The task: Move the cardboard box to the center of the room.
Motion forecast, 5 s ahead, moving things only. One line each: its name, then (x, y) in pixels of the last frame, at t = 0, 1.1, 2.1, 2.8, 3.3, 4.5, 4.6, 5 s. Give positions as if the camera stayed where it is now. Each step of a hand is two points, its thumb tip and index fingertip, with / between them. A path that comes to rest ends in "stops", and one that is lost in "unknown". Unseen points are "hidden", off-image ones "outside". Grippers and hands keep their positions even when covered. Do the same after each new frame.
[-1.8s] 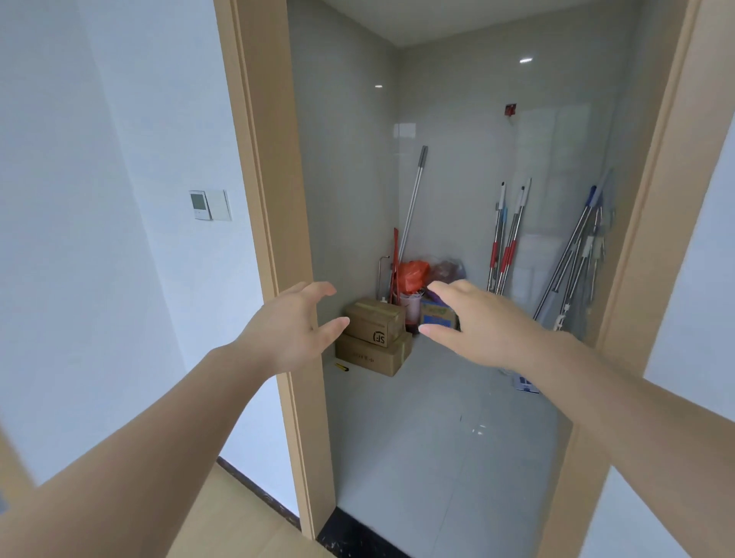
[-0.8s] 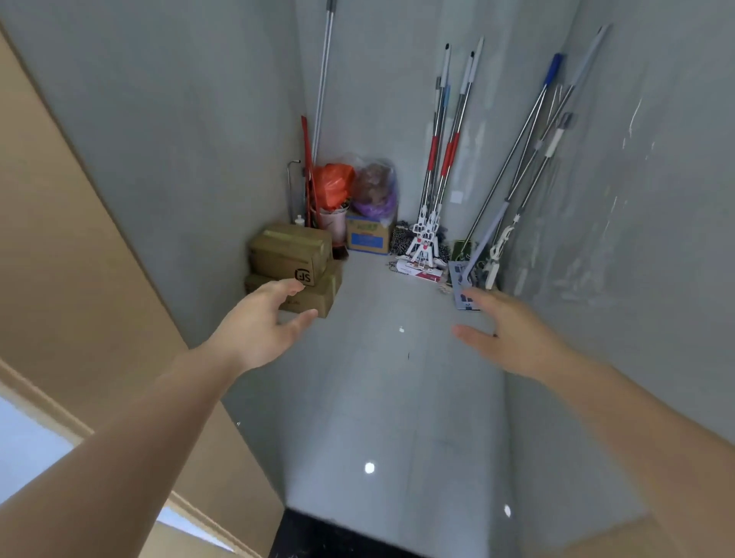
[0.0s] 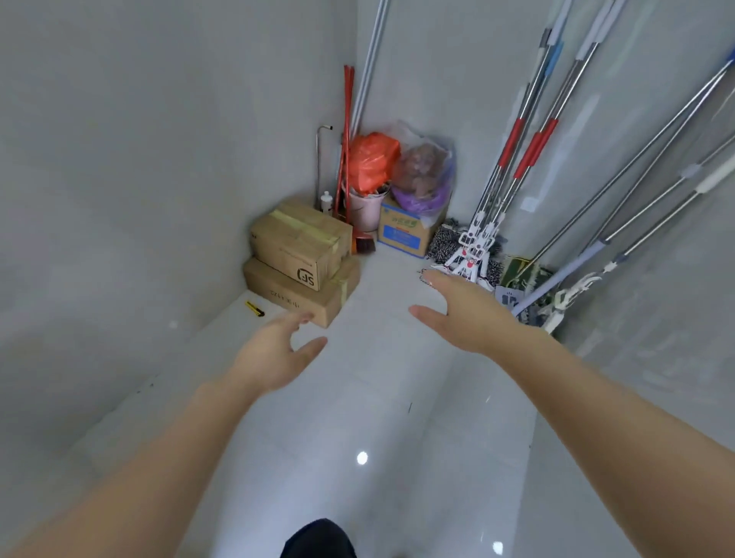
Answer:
cardboard box with yellow tape and black logo: (301, 244) (301, 244) (301, 244) (307, 245) (313, 248) (360, 365) (368, 380) (384, 409)
left hand: (323, 335)/(313, 311) (358, 171)/(349, 172) (305, 216)/(295, 219) (313, 245)/(297, 260) (317, 253)/(304, 273) (383, 381)/(387, 414) (393, 397)/(399, 430) (410, 431)/(419, 464)
right hand: (411, 304)/(423, 268) (418, 153)/(413, 156) (306, 183)/(298, 182) (288, 216)/(287, 210) (293, 223)/(294, 218) (319, 343)/(311, 335) (327, 359)/(318, 350) (343, 389)/(335, 380)

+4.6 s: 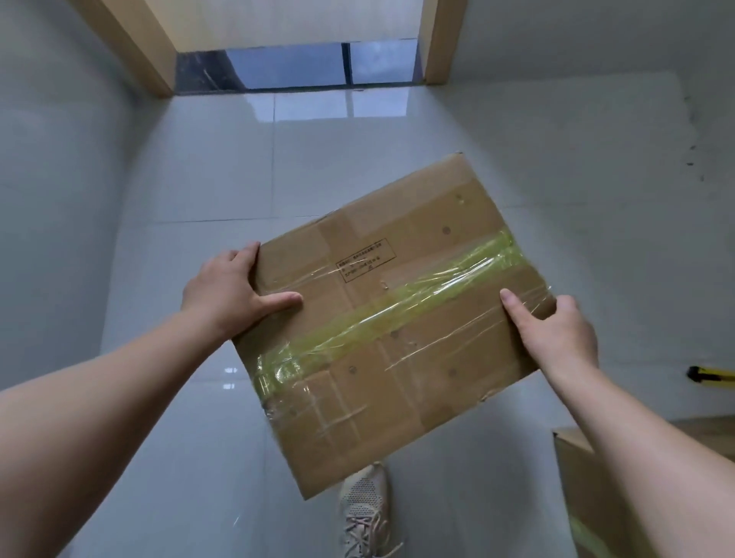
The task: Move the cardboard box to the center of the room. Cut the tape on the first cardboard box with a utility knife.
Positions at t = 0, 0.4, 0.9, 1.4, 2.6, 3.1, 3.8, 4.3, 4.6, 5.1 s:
cardboard box with yellow tape and black logo: (385, 318) (323, 300) (311, 300) (318, 301) hidden hidden (377, 302) (344, 324) (327, 329) (298, 328)
yellow and black utility knife: (714, 375) (714, 375) (714, 375) (714, 375) (732, 377) (689, 358) (563, 240) (514, 255) (485, 261) (426, 266)
left hand: (301, 294)/(261, 243) (252, 279)/(222, 245) (261, 280)/(223, 248) (393, 278)/(373, 245) (629, 324)/(626, 297) (627, 329)/(627, 302) (513, 283)/(514, 253) (465, 338)/(455, 305) (429, 342)/(446, 318) (403, 331)/(399, 290)
right hand: (504, 287)/(540, 309) (422, 278)/(450, 294) (405, 292)/(432, 295) (466, 291)/(491, 281) (676, 352)/(698, 363) (701, 368)/(711, 365) (554, 258)/(548, 243) (508, 258)/(501, 245) (482, 263)/(477, 248) (428, 276)/(418, 266)

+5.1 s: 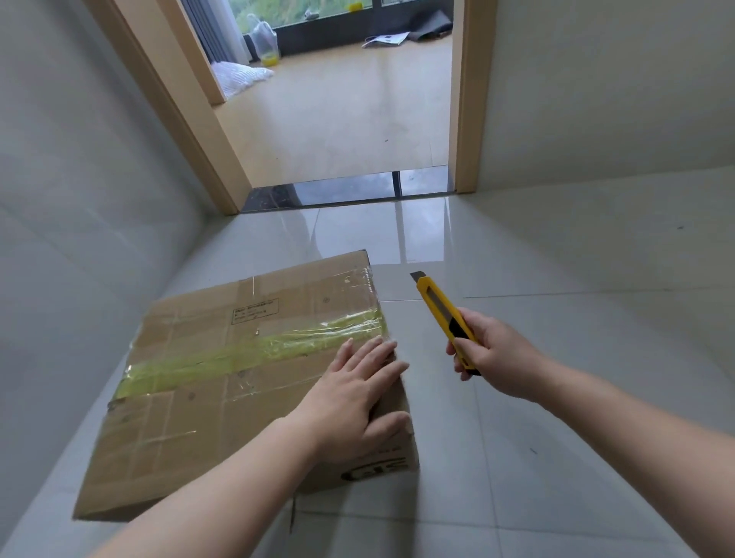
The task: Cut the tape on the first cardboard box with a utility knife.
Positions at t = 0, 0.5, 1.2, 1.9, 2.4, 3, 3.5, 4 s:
cardboard box with yellow tape and black logo: (253, 380) (255, 368) (264, 360) (262, 361) (260, 367) (261, 374) stops
yellow and black utility knife: (447, 321) (436, 292) (408, 288) (411, 291) (420, 312) (428, 338) (453, 381) (477, 419)
left hand: (413, 412)/(412, 356) (413, 403)/(414, 377) (409, 403)/(406, 385) (409, 402)/(405, 386) (407, 404)/(402, 386) (397, 390)/(390, 351) (385, 379)/(376, 332) (383, 379)/(378, 329)
right hand: (454, 339)/(438, 327) (438, 297)/(430, 305) (409, 297)/(402, 305) (408, 287)/(413, 319) (409, 305)/(420, 340) (413, 330)/(430, 364) (426, 368)/(451, 404) (441, 393)/(470, 432)

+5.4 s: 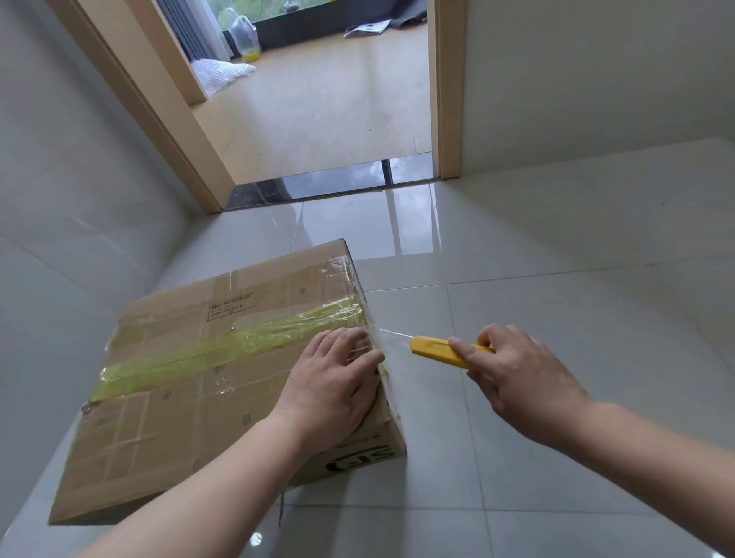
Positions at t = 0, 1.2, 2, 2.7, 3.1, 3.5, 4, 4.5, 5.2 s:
cardboard box with yellow tape and black logo: (232, 374) (250, 373) (345, 343) (360, 344) (394, 359) (439, 345) (484, 321) (515, 341) (563, 345)
yellow and black utility knife: (450, 353) (348, 342) (442, 327) (458, 276) (475, 304) (505, 274) (676, 338) outside outside
left hand: (373, 374)/(375, 358) (150, 414)/(113, 392) (262, 307)/(239, 285) (282, 316)/(246, 312) (292, 484)/(303, 358) (391, 457)/(360, 345) (516, 456)/(461, 354) (563, 453)/(500, 366) (599, 445)/(529, 371)
right hand: (479, 384)/(459, 346) (350, 359)/(350, 326) (449, 346)/(460, 326) (451, 292)/(462, 298) (468, 321)/(480, 331) (499, 288)/(512, 294) (668, 354)/(683, 369) outside outside

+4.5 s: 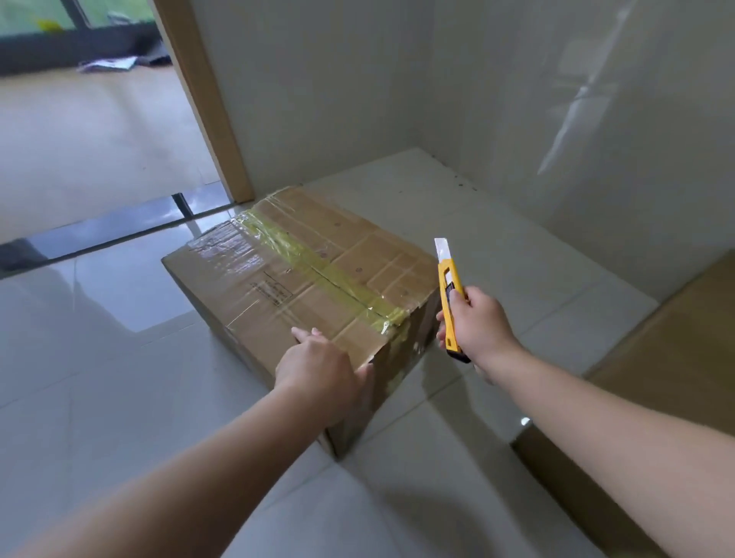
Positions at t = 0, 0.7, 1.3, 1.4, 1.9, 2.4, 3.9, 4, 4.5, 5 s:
cardboard box with yellow tape and black logo: (316, 299) (346, 290) (339, 287) stops
yellow and black utility knife: (451, 305) (486, 314) (471, 318) (471, 318) (457, 333) (456, 348) (421, 443) (426, 459) (443, 385) (464, 350)
left hand: (367, 361)/(314, 324) (385, 344)/(334, 319) (386, 342)/(336, 315) (388, 344)/(337, 316) (380, 404)/(374, 323) (371, 407)/(372, 324) (368, 411)/(371, 326) (361, 411)/(371, 327) (351, 401)/(370, 328) (390, 392)/(368, 329)
right hand: (457, 291)/(445, 307) (487, 297)/(478, 295) (473, 301)/(465, 297) (473, 301)/(465, 298) (459, 317)/(447, 311) (454, 331)/(443, 324) (410, 421)/(393, 404) (413, 435)/(395, 415) (439, 368)/(424, 357) (465, 337)/(453, 327)

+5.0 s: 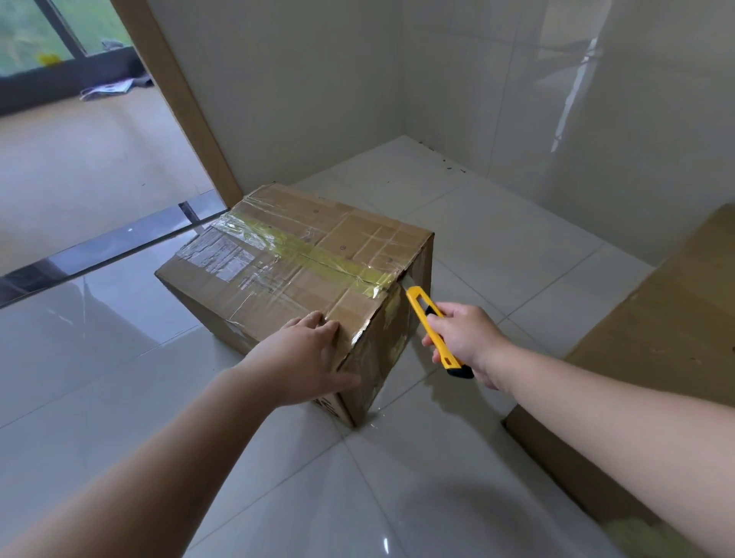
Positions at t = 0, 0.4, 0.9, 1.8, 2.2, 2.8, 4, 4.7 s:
cardboard box with yellow tape and black logo: (305, 282) (311, 283) (329, 279) (290, 260) (291, 265) (295, 264) stops
yellow and black utility knife: (435, 329) (449, 298) (426, 242) (243, 197) (242, 214) (230, 216) (242, 219) (239, 218)
left hand: (358, 374)/(339, 316) (366, 328)/(344, 306) (300, 252)/(289, 249) (215, 208)/(218, 211) (212, 221)/(216, 225) (212, 220)/(217, 227) (211, 219)/(214, 222) (210, 219)/(213, 222)
right hand: (433, 316)/(425, 308) (445, 288)/(439, 291) (414, 234)/(415, 246) (243, 200)/(251, 198) (244, 217)/(250, 213) (241, 220)/(239, 220) (253, 222)/(252, 224) (235, 216)/(251, 226)

